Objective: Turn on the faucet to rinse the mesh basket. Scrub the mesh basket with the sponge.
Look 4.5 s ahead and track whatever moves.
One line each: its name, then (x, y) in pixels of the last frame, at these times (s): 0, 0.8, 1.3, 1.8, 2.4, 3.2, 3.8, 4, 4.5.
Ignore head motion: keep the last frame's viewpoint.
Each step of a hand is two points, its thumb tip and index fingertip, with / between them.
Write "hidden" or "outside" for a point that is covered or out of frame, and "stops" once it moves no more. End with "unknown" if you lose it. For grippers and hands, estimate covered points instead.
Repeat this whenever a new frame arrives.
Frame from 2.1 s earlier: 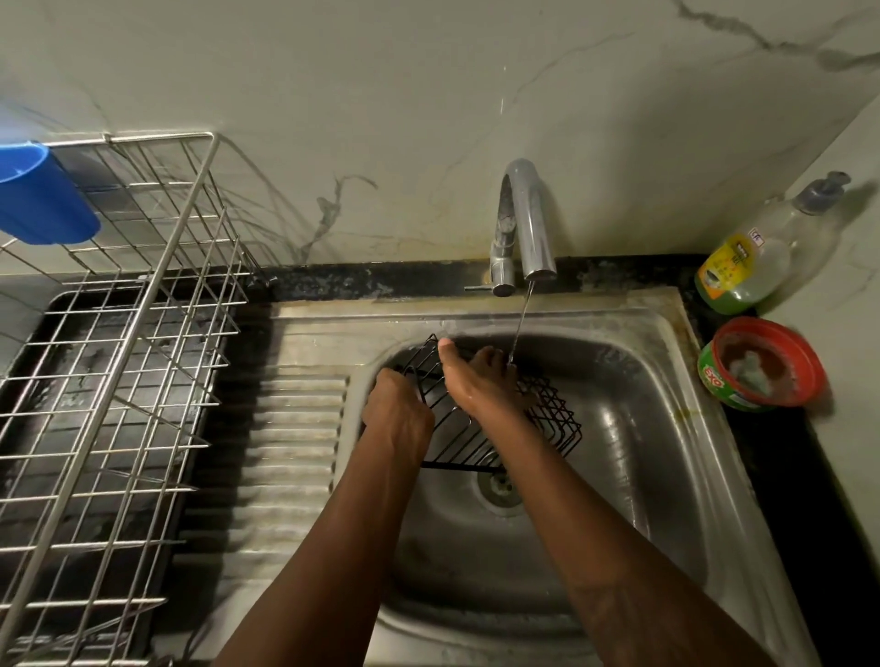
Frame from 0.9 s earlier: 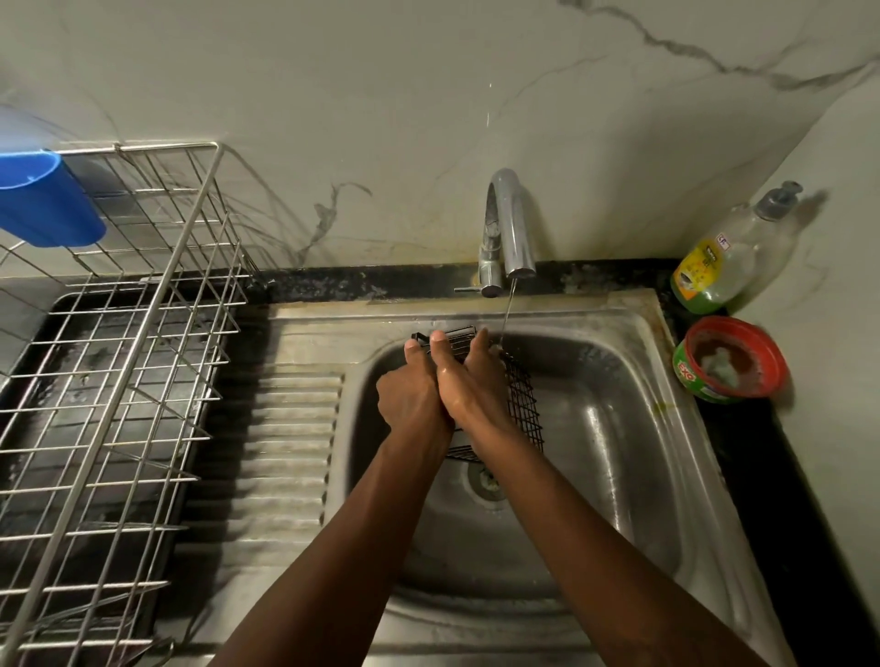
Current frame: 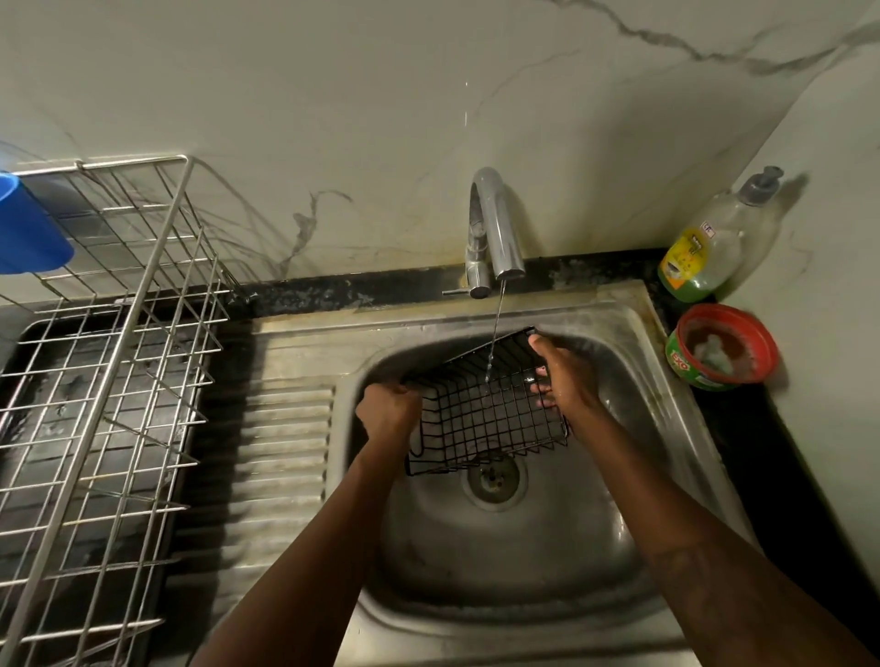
black wire mesh basket: (483, 406) (496, 423) stops
small green sponge: (712, 355) (712, 355) (712, 355) (712, 355) (712, 355) (707, 343) (703, 334) (698, 336) (713, 322)
left hand: (408, 397)/(411, 408) (413, 396)/(417, 405) (455, 320)/(455, 328) (475, 296)/(481, 302) (525, 348)/(528, 350) (689, 327)/(680, 331) (692, 335)/(686, 328) (683, 335)/(684, 328) (670, 331)/(670, 336)

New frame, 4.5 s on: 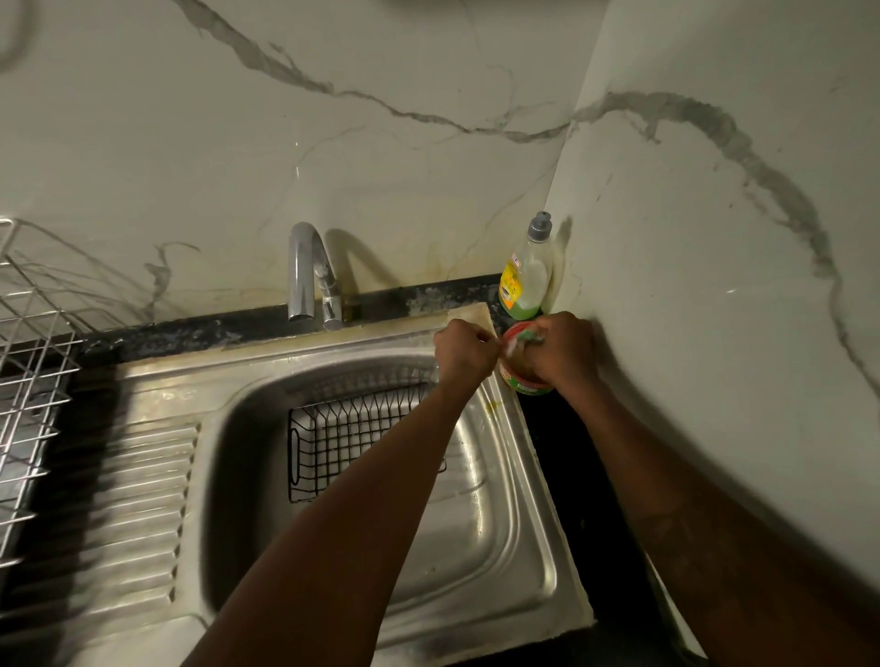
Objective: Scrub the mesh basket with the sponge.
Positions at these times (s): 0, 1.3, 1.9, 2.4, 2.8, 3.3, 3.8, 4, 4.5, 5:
black wire mesh basket: (360, 441) (362, 446) (397, 451) (393, 453) (391, 450) (398, 448) stops
small green sponge: (525, 338) (353, 394) (313, 425) (366, 405) (413, 399) (317, 429) (386, 395) (322, 419) stops
left hand: (496, 348)/(497, 352) (273, 442)/(283, 449) (315, 462)/(317, 446) (310, 459)/(312, 441) (307, 458)/(310, 436) (312, 464)/(315, 444) (312, 463)/(314, 431) (315, 464)/(315, 438) (318, 460)/(315, 426) (316, 463)/(318, 446)
right hand: (514, 345)/(532, 331) (343, 401)/(349, 384) (324, 426)/(323, 426) (376, 414)/(372, 414) (420, 406)/(418, 400) (335, 428)/(327, 427) (391, 406)/(388, 395) (332, 419)/(324, 414) (337, 445)/(332, 447) (322, 440)/(321, 432)

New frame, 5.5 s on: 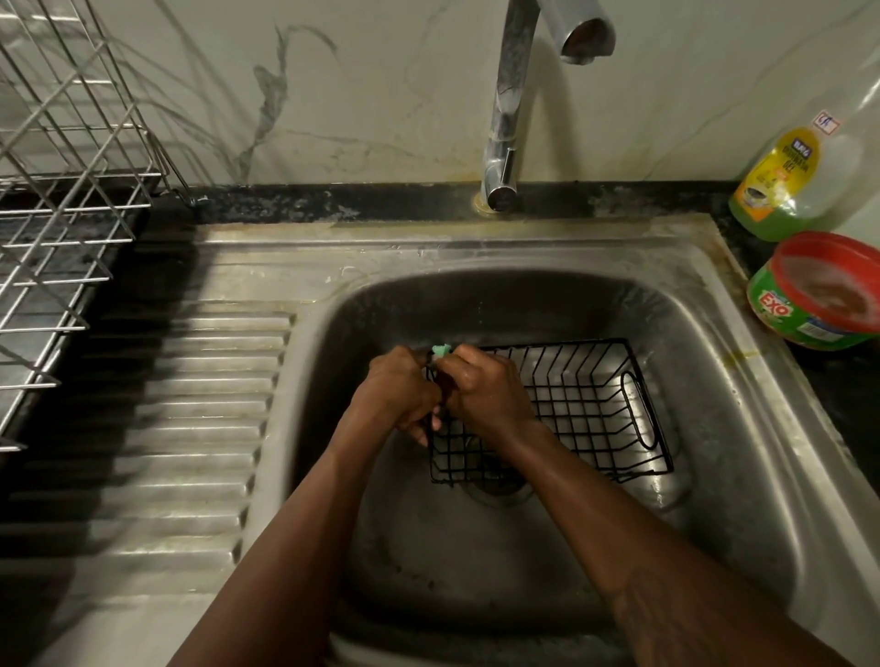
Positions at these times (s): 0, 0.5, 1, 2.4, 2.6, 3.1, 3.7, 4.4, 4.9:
small green sponge: (440, 352) (475, 380) (463, 379) (509, 371) (517, 348) (482, 369) (499, 368) (517, 367) (532, 356)
left hand: (437, 403)/(435, 374) (437, 409)/(432, 359) (443, 412)/(443, 343) (441, 420)/(452, 359) (440, 422)/(453, 359) (439, 420)/(445, 358) (447, 414)/(450, 342) (439, 419)/(452, 353) (437, 421)/(455, 358)
right hand: (446, 380)/(443, 375) (473, 383)/(470, 380) (453, 377)/(457, 370) (508, 366)/(512, 369) (521, 358)/(519, 354) (477, 373)/(476, 369) (459, 387)/(445, 385) (522, 371)/(522, 369) (539, 364)/(532, 363)

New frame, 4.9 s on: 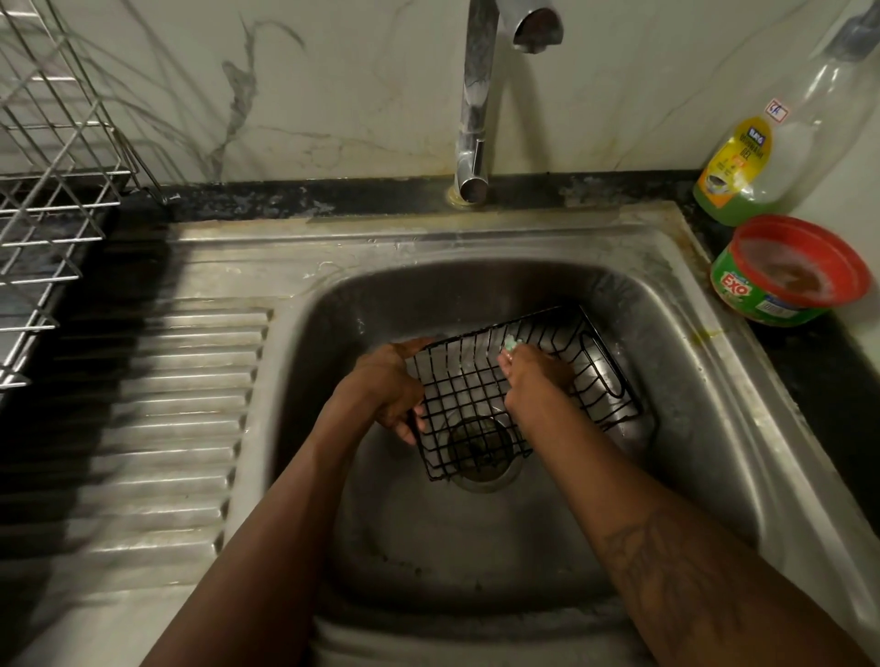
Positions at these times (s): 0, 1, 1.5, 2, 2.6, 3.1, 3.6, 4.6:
black wire mesh basket: (523, 393) (523, 394) (524, 391) (519, 393) (516, 397) (519, 392) (519, 392) (488, 457)
small green sponge: (512, 345) (539, 339) (553, 327) (539, 296) (473, 323) (418, 349) (435, 342) (474, 318)
left hand: (419, 411)/(435, 349) (415, 414)/(438, 358) (413, 411)/(436, 364) (412, 408)/(436, 353) (410, 410)/(409, 393) (415, 400)/(414, 390) (412, 383)/(418, 347) (419, 385)/(412, 348)
right hand: (518, 353)/(512, 352) (546, 344)/(557, 331) (559, 336)/(562, 318) (536, 322)/(523, 303) (481, 330)/(473, 310) (436, 356)/(422, 349) (449, 352)/(438, 352) (488, 314)/(478, 304)

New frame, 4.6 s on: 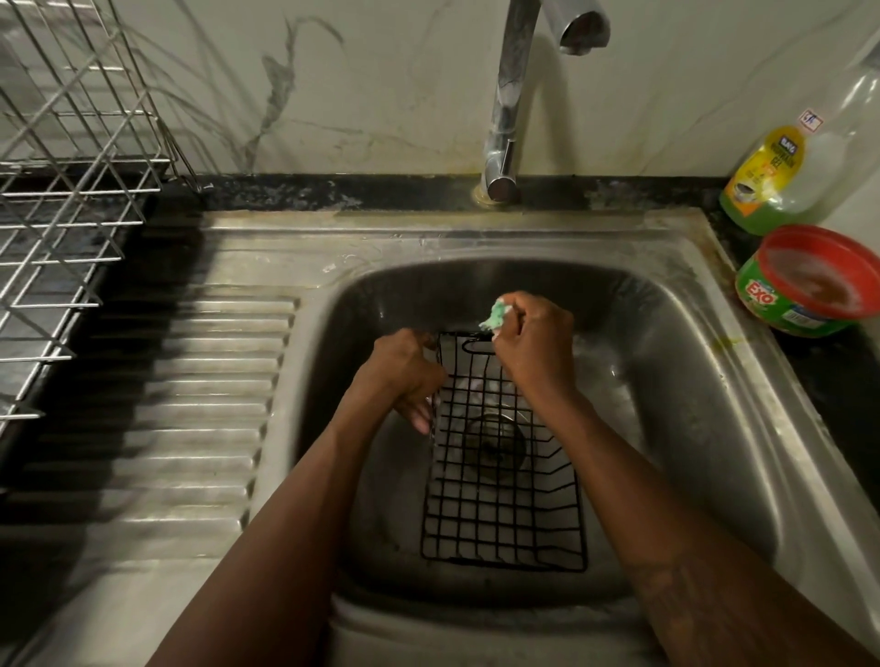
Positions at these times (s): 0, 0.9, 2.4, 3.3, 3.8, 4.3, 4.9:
black wire mesh basket: (503, 454) (512, 447) (517, 438) (528, 432) (530, 436) (529, 438) (538, 446)
small green sponge: (495, 316) (432, 329) (448, 346) (440, 352) (479, 344) (493, 335) (501, 357)
left hand: (437, 379)/(432, 343) (449, 396)/(440, 348) (452, 394)/(436, 360) (459, 399)/(444, 339) (450, 397)/(441, 335) (449, 394)/(437, 337) (455, 399)/(447, 340)
right hand: (509, 313)/(499, 303) (442, 340)/(443, 351) (450, 354)/(446, 351) (446, 358)/(453, 351) (470, 352)/(484, 345) (492, 345)/(504, 336) (507, 356)/(515, 347)

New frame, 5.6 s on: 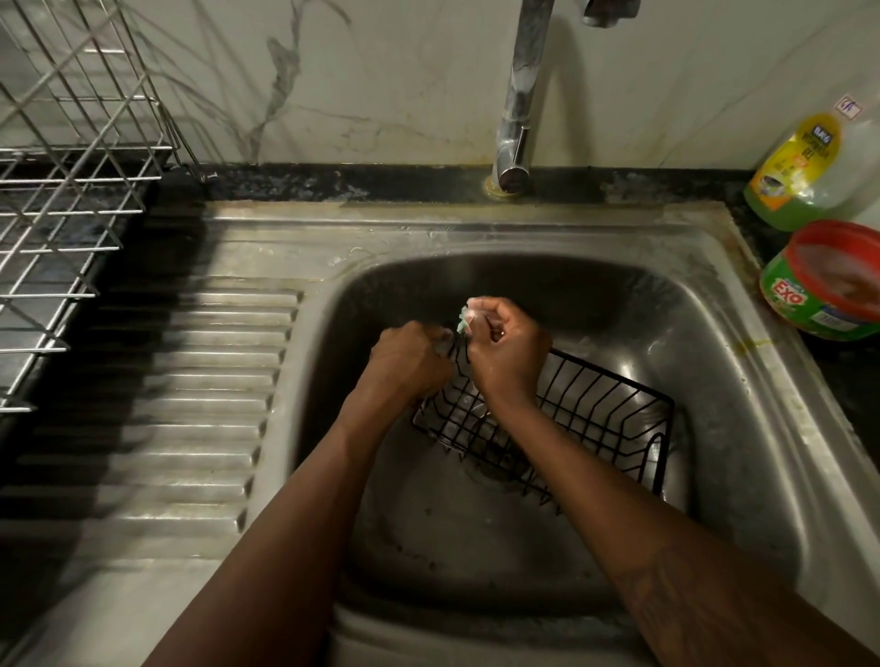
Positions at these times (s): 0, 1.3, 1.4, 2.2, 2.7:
black wire mesh basket: (547, 424) (560, 416) (557, 407) (536, 392) (541, 392)
small green sponge: (466, 320) (446, 346) (477, 339) (578, 311) (484, 333)
left hand: (441, 355)/(451, 335) (455, 377)/(450, 330) (446, 377)/(448, 335) (429, 372)/(438, 378) (429, 370)/(428, 366)
right hand: (476, 320)/(471, 309) (463, 343)/(456, 339) (487, 337)/(482, 333) (590, 320)/(578, 306) (491, 332)/(480, 323)

